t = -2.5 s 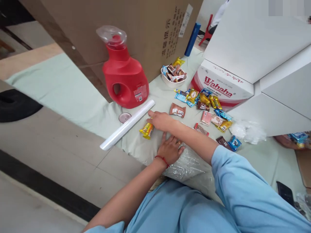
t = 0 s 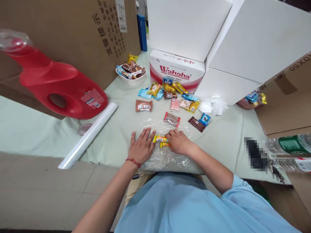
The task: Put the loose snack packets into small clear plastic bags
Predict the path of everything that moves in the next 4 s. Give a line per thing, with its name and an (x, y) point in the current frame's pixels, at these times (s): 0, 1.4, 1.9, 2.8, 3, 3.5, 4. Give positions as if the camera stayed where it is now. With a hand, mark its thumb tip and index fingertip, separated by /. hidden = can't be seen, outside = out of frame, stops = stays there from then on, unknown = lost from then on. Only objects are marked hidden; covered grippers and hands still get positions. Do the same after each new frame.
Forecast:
clear plastic wrap sheet: (164, 150) (164, 150) (164, 150) (164, 150) (163, 150) (165, 144) (165, 143)
left hand: (154, 142)/(156, 132) (156, 142)/(156, 130) (155, 141)/(154, 130) (145, 147)/(147, 136) (140, 166)/(150, 156) (142, 146)/(145, 146) (144, 147)/(146, 148)
right hand: (170, 145)/(167, 139) (164, 141)/(162, 133) (167, 142)/(165, 136) (178, 161)/(177, 156) (182, 170)/(180, 167) (182, 135)/(185, 137) (182, 132)/(185, 134)

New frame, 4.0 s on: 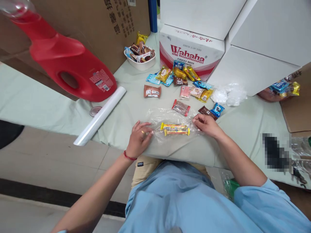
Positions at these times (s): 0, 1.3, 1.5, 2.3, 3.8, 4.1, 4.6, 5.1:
yellow snack bars: (175, 129) (175, 129) (175, 129) (171, 128) (167, 128) (167, 127) (177, 127) (170, 125)
clear plastic wrap sheet: (173, 131) (176, 132) (175, 132) (160, 124) (161, 128) (164, 126) (179, 127) (171, 124)
left hand: (151, 133)/(153, 134) (160, 143)/(176, 138) (161, 141)/(165, 136) (138, 123)/(136, 118) (141, 123)/(142, 120) (160, 127)/(160, 127) (176, 138)/(181, 130) (177, 137)/(183, 132)
right hand: (192, 121)/(194, 123) (170, 119)/(167, 121) (163, 116)/(162, 118) (173, 125)/(168, 124) (172, 135)/(165, 131) (170, 135)/(165, 132) (193, 125)/(193, 121) (176, 122)/(180, 124)

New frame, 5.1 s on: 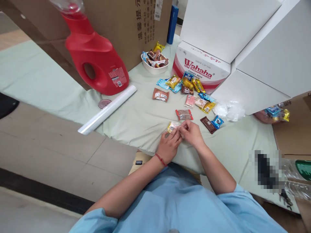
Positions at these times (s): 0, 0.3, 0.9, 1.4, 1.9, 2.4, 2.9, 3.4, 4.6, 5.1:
yellow snack bars: (173, 128) (170, 127) (171, 124) (185, 136) (250, 131) (248, 126) (245, 121) stops
clear plastic wrap sheet: (174, 128) (170, 127) (171, 124) (185, 136) (250, 131) (248, 126) (245, 121) stops
light brown snack packet: (161, 95) (161, 95) (161, 95) (161, 95) (161, 95) (161, 95) (161, 95) (161, 95) (175, 95) (185, 104)
pale blue flat snack packets: (165, 85) (165, 85) (165, 85) (165, 85) (165, 85) (165, 85) (165, 85) (165, 85) (173, 80) hidden
left hand: (178, 141)/(184, 137) (171, 146)/(177, 142) (158, 140)/(163, 142) (186, 141)/(183, 131) (165, 134)/(164, 132) (165, 136)/(167, 135) (165, 137)/(167, 137) (164, 138)/(166, 138) (177, 85)/(176, 84) (184, 121)/(191, 116)
right hand: (180, 127)/(183, 129) (171, 127)/(173, 127) (174, 128)/(174, 125) (190, 134)/(187, 131) (255, 126)/(258, 130) (239, 107)/(237, 105) (226, 116)/(225, 114) (225, 112)/(224, 113) (214, 126)/(212, 128) (213, 125)/(211, 128)

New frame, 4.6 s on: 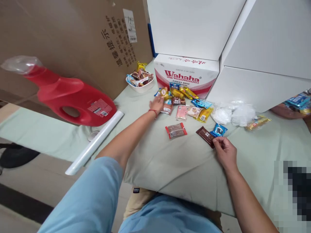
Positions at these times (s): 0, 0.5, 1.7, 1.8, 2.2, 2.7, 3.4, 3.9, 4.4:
white bowl of snacks: (141, 80) (141, 80) (141, 80) (140, 80) (148, 101) (148, 108) stops
clear plastic wrap piece: hidden hidden hidden hidden hidden (228, 110) (180, 166) (183, 167) (201, 157)
crumpled clear plastic wad: hidden hidden hidden hidden hidden hidden (169, 176) (171, 174) (176, 144)
light brown snack packet: (167, 108) (176, 118) (174, 107) stops
red-edged snack packet: (176, 131) (180, 130) (177, 117) stops
left hand: (165, 99)/(165, 97) (176, 138)/(184, 131) (144, 93)/(141, 86) (144, 92)/(144, 89) (153, 117)/(153, 113) (145, 171)/(149, 167) (181, 171)/(180, 164) (177, 170)/(173, 160) (181, 164)/(168, 143)
right hand: (214, 140)/(214, 141) (212, 139)/(212, 141) (212, 140)/(212, 142) (212, 139)/(212, 142) (214, 140)/(212, 142) (219, 117)/(220, 115) (185, 175)/(184, 175) (189, 166)/(188, 159) (204, 161)/(201, 158)

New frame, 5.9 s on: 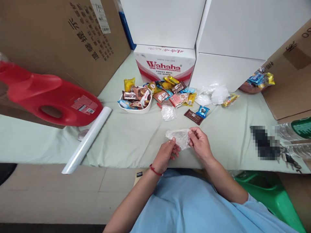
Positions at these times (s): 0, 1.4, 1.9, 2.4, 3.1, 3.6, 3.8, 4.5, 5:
clear plastic wrap piece: (180, 138) (178, 136) (175, 133) (173, 137) (173, 137) (167, 136) (167, 133) (170, 136) (166, 140)
left hand: (176, 138)/(179, 148) (176, 136)/(173, 141) (155, 131)/(152, 135) (151, 139)/(149, 134) (154, 130)/(153, 136) (150, 129)/(158, 133) (140, 127)/(148, 132) (150, 131)/(137, 121) (154, 163)/(161, 163)
right hand: (188, 131)/(189, 133) (185, 138)/(184, 142) (195, 131)/(194, 135) (195, 131)/(196, 134) (198, 133)/(198, 136) (177, 135)/(174, 130) (189, 136)/(185, 135) (202, 140)/(195, 138) (179, 136)/(172, 130)

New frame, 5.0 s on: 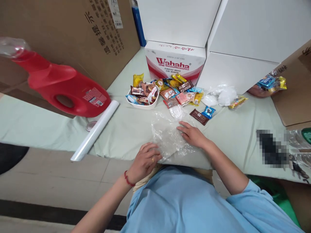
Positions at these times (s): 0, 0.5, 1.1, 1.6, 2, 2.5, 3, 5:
clear plastic wrap piece: (170, 137) (171, 142) (174, 146) stops
pink snack packet: (183, 98) (183, 98) (183, 98) (183, 98) (183, 97) (170, 140) (173, 138) (173, 138)
left hand: (158, 159)/(164, 159) (150, 154)/(156, 159) (167, 138)/(168, 128) (161, 139)/(163, 128) (161, 139)/(163, 128) (161, 135)/(163, 125) stops
right hand: (183, 134)/(176, 128) (179, 139)/(176, 131) (182, 137)/(177, 130) (190, 103)/(190, 101) (187, 99)/(188, 96) (172, 140)/(169, 138) (197, 120)/(196, 112) unknown

